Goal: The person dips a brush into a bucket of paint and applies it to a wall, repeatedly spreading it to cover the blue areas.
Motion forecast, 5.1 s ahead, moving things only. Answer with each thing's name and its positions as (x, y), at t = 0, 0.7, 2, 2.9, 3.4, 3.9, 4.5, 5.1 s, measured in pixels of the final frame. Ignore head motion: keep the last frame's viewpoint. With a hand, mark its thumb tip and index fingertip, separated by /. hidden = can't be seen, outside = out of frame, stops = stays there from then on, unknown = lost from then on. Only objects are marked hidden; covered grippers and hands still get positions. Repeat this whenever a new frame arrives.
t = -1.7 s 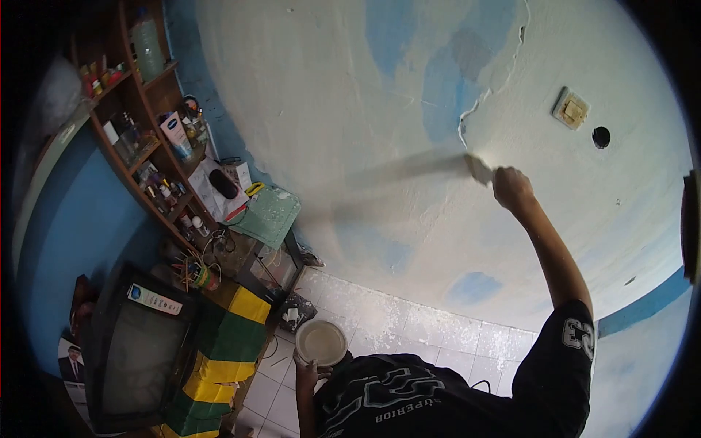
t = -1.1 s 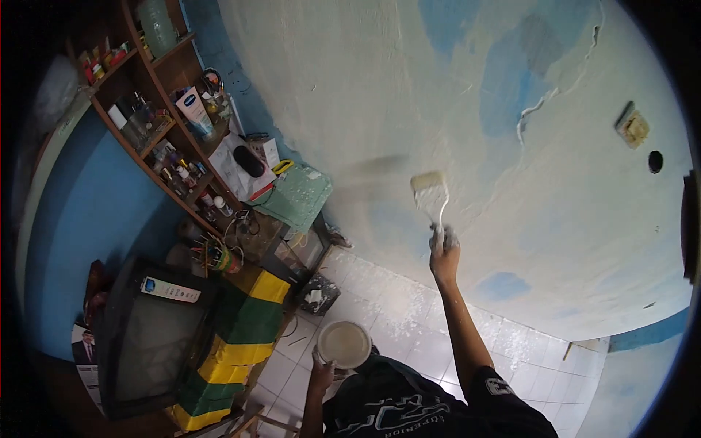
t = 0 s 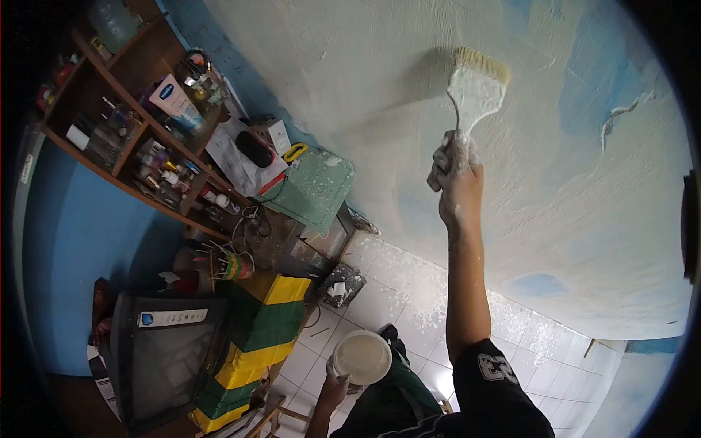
wide white paintbrush: (473, 101) (421, 204) (412, 154) (434, 224) (496, 205) (489, 286) (497, 313) (505, 291)
small white paint bucket: (361, 358) (384, 312) (372, 310) (383, 332) (379, 343) (393, 345) (396, 354) (396, 353)
left hand: (351, 376)/(335, 357) (372, 330)/(359, 312) (360, 328)/(346, 309) (369, 349)/(358, 330) (364, 363)/(353, 342) (379, 369)/(357, 346) (384, 377)/(365, 356) (383, 374)/(362, 353)
right hand: (459, 141)/(442, 148) (418, 217)/(411, 224) (416, 181)/(405, 191) (431, 233)/(427, 239) (495, 253)/(490, 259) (488, 319)/(487, 319) (500, 332)/(510, 329) (506, 320)/(515, 313)

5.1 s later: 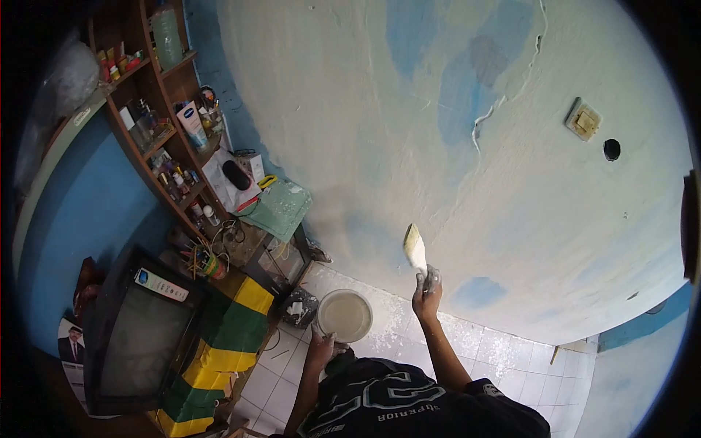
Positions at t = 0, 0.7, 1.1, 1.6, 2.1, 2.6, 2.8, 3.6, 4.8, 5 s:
wide white paintbrush: (416, 251) (490, 142) (490, 160) (485, 139) (475, 207) (472, 264) (473, 253) (510, 226) (509, 228) (479, 262)
small white paint bucket: (344, 316) (347, 321) (348, 322) (346, 321) (324, 329) (340, 332) (339, 337) (331, 341) (385, 315) (395, 314)
left hand: (335, 334)/(316, 320) (337, 339)/(321, 320) (338, 341)/(324, 326) (337, 339)/(319, 323) (319, 349)/(302, 335) (334, 351)/(321, 338) (332, 355)/(316, 342) (325, 359)/(307, 347) (377, 332)/(363, 317) (391, 333)/(374, 321)
right hand: (422, 274)/(428, 267) (501, 176)/(502, 168) (504, 184)/(502, 175) (500, 163)/(497, 155) (484, 231)/(486, 222) (479, 281)/(465, 287) (475, 277)/(462, 284) (502, 243)/(495, 248) (501, 243)/(494, 248) (473, 276)/(469, 280)

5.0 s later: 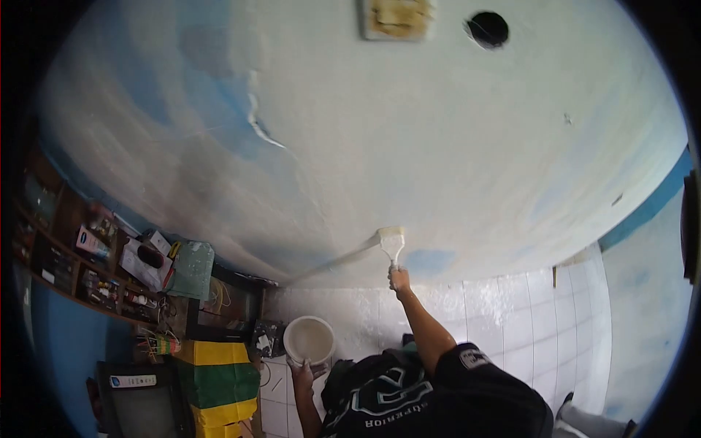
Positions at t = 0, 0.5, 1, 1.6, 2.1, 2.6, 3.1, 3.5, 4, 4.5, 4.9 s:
wide white paintbrush: (392, 244) (400, 239) (438, 146) (407, 285) (327, 252) (241, 157) (243, 175) (242, 163) (317, 277) (303, 221) (317, 253)
small white paint bucket: (309, 341) (336, 346) (311, 348) (306, 363) (263, 384) (252, 376) (259, 380) (257, 380) (244, 397) (240, 384) (240, 384)
left hand: (308, 362)/(291, 353) (333, 365)/(318, 356) (308, 367)/(293, 357) (305, 382)/(289, 374) (264, 400)/(250, 391) (251, 392)/(239, 384) (257, 394)/(245, 385) (255, 395)/(243, 386) (247, 412)/(236, 408) (239, 399)/(229, 392) (236, 396)/(227, 389)
right hand: (391, 264)/(389, 269) (401, 249)/(398, 256) (443, 186)/(432, 200) (405, 295)/(404, 302) (343, 277)/(349, 278) (269, 179)/(265, 160) (264, 191)/(261, 173) (265, 184)/(263, 169) (330, 292)/(337, 287) (303, 250)/(303, 248) (317, 272)/(314, 274)

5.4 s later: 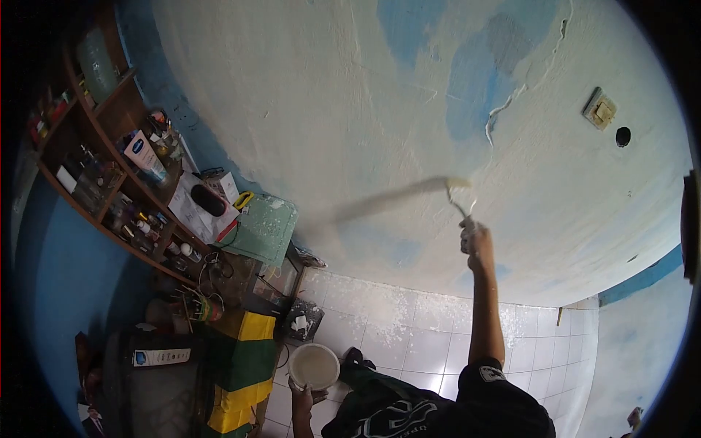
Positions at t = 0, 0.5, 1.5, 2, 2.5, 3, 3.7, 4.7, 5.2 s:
wide white paintbrush: (462, 198) (441, 219) (436, 200) (421, 218) (427, 134) (375, 254) (382, 132) (367, 97) (352, 196)
small white paint bucket: (313, 367) (313, 370) (351, 346) (331, 352) (328, 342) (327, 350) (324, 354) (320, 349) (310, 358)
left hand: (309, 385)/(294, 375) (309, 384)/(293, 373) (336, 359)/(320, 342) (317, 365)/(304, 355) (315, 355)/(299, 337) (314, 363)/(296, 349) (312, 366)/(294, 351) (306, 362)/(289, 346) (299, 371)/(284, 356)
right hand: (469, 218)/(461, 228) (437, 240)/(432, 245) (429, 227)/(423, 234) (424, 235)/(418, 242) (424, 166)/(414, 175) (372, 255)/(371, 265) (369, 168)/(362, 175) (366, 137)/(355, 149) (344, 220)/(341, 225)

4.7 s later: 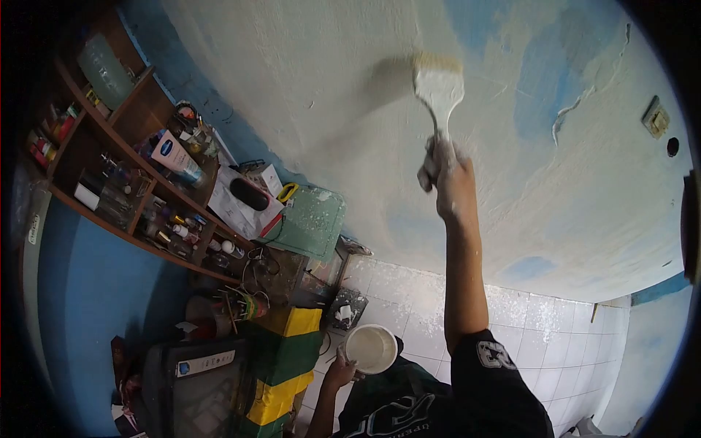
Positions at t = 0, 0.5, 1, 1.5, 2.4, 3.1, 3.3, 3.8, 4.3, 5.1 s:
wide white paintbrush: (439, 92) (408, 191) (415, 284) (429, 320) (428, 357) (426, 360) (431, 360) (448, 348) (453, 350) (470, 300)
small white paint bucket: (370, 349) (360, 358) (351, 358) (364, 340) (423, 352) (412, 351) (405, 346) (414, 330) (416, 329) (412, 309)
left hand: (356, 363)/(339, 346) (348, 372)/(333, 355) (337, 372)/(323, 358) (350, 353)/(337, 333) (409, 368)/(392, 346) (398, 366)/(382, 346) (394, 359)/(378, 341) (403, 345)/(388, 327) (408, 343)/(393, 324) (404, 326)/(392, 310)
right hand: (441, 139)/(427, 152) (399, 216)/(395, 221) (417, 295)/(415, 304) (437, 349)/(436, 351) (433, 363)/(433, 363) (436, 372)/(442, 372) (450, 378)/(452, 372) (458, 375)/(460, 366) (458, 376)/(462, 368) (471, 326)/(465, 324)

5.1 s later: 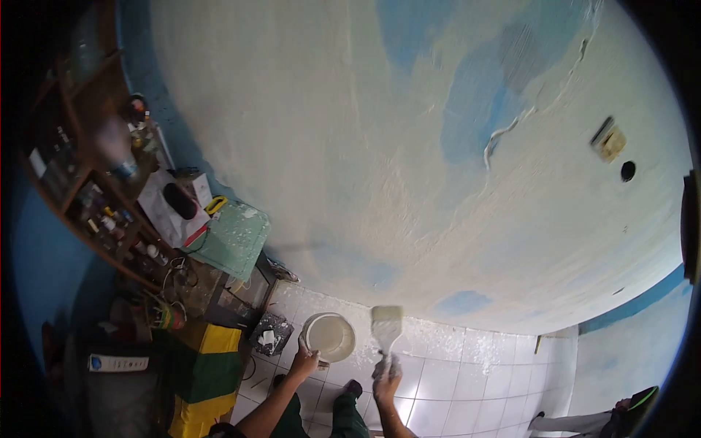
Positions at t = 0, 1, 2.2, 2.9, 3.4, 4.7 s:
wide white paintbrush: (387, 331) (395, 292) (373, 311) (405, 267) (375, 300) (372, 294)
small white paint bucket: (328, 337) (322, 356) (316, 364) (324, 360) (323, 355) (321, 354)
left hand: (319, 353)/(307, 336) (313, 369)/(305, 357) (310, 375)/(300, 364) (316, 372)/(306, 360) (317, 366)/(306, 354) (314, 365)/(304, 354)
right hand: (387, 358)/(381, 355) (394, 305)/(390, 309) (376, 318)/(374, 321) (400, 286)/(392, 288) (374, 312)/(371, 314) (372, 302)/(368, 304)

